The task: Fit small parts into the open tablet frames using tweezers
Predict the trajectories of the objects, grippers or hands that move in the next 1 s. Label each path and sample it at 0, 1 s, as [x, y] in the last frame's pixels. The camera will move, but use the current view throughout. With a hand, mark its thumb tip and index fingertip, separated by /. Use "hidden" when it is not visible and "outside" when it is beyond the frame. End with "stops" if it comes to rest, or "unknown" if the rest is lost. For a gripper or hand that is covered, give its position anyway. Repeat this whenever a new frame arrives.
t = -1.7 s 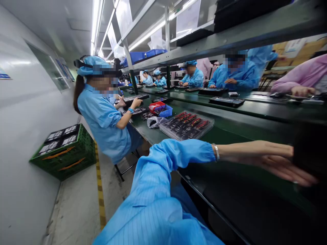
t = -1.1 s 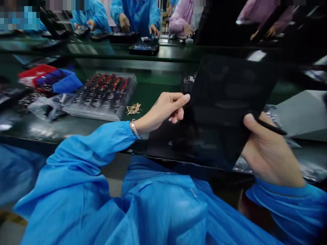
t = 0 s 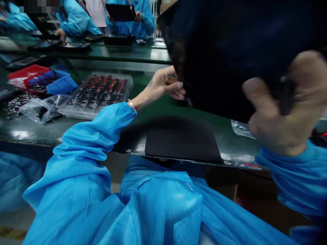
open black tablet frame: [240, 54] [176, 136]
black tweezers: [286, 95] [186, 152]
left hand: [189, 86]/[181, 83] [153, 123]/[149, 112]
right hand: [238, 83]/[244, 67] [174, 157]/[168, 148]

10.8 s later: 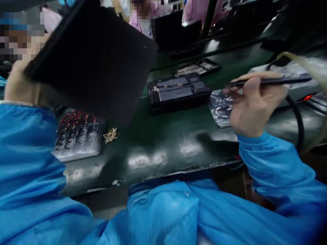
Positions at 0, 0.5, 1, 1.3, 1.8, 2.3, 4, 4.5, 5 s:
open black tablet frame: hidden [174, 142] [169, 147] [169, 149] [166, 147] [166, 147] [167, 157] stops
black tweezers: [271, 82] [288, 79] [207, 100] [179, 107] [182, 113] [181, 114] hidden hidden [151, 125]
black foam mat: hidden [165, 169] [137, 174] stops
right hand: [246, 76]/[245, 79] [280, 68]/[269, 76] unknown

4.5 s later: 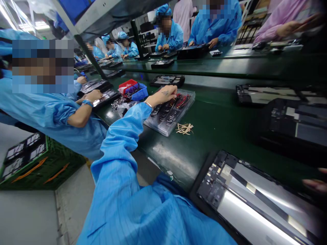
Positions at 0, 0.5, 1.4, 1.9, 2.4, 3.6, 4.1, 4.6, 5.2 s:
black tweezers: hidden [295, 171] [287, 179] [276, 167] [296, 164] hidden hidden outside outside
thin black flex cable: hidden hidden [256, 160] [246, 155] [257, 159] hidden hidden [251, 180] [274, 156]
left hand: [174, 97]/[175, 97] [226, 112]/[226, 114] [258, 161]/[246, 158] [188, 122]/[186, 124] [287, 148]/[264, 160] [238, 148]/[236, 151] [170, 177]/[172, 176] [233, 186]/[224, 171] [316, 164]/[298, 169]

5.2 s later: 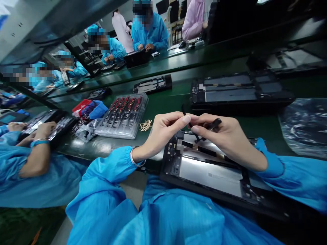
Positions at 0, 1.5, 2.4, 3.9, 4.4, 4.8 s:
open black tablet frame: [215, 167] [216, 168] [214, 167] [220, 160] [231, 144] [282, 101]
black tweezers: [211, 127] [253, 141] [253, 140] hidden outside outside
thin black flex cable: [187, 121] [221, 140] [223, 141] [231, 136] hidden hidden
left hand: [195, 117]/[198, 123] [204, 144]/[206, 143] [202, 140]/[212, 139] [220, 129]/[218, 135] [210, 113]/[214, 111] [213, 108]/[197, 121]
right hand: [189, 128]/[190, 127] [233, 142]/[238, 146] [234, 141]/[243, 149] unknown

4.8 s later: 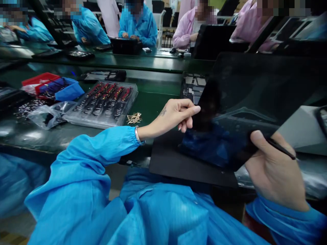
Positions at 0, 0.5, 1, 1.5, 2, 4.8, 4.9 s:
open black tablet frame: [250, 109] [218, 131] [242, 65] [201, 160] [191, 150] [180, 141] [182, 148]
black tweezers: [280, 148] [257, 147] [298, 141] [216, 179] [209, 171] [311, 164] [308, 163]
left hand: [213, 105]/[193, 117] [196, 112]/[184, 124] [202, 104]/[195, 101] [158, 128]/[158, 129] [165, 139]/[158, 116] [186, 122]/[186, 119] [188, 125]/[188, 123]
right hand: [250, 130]/[253, 130] [234, 133]/[231, 128] [244, 126]/[251, 103] [216, 184]/[197, 171] [199, 174]/[190, 165] [294, 157]/[291, 156] [294, 156]/[290, 156]

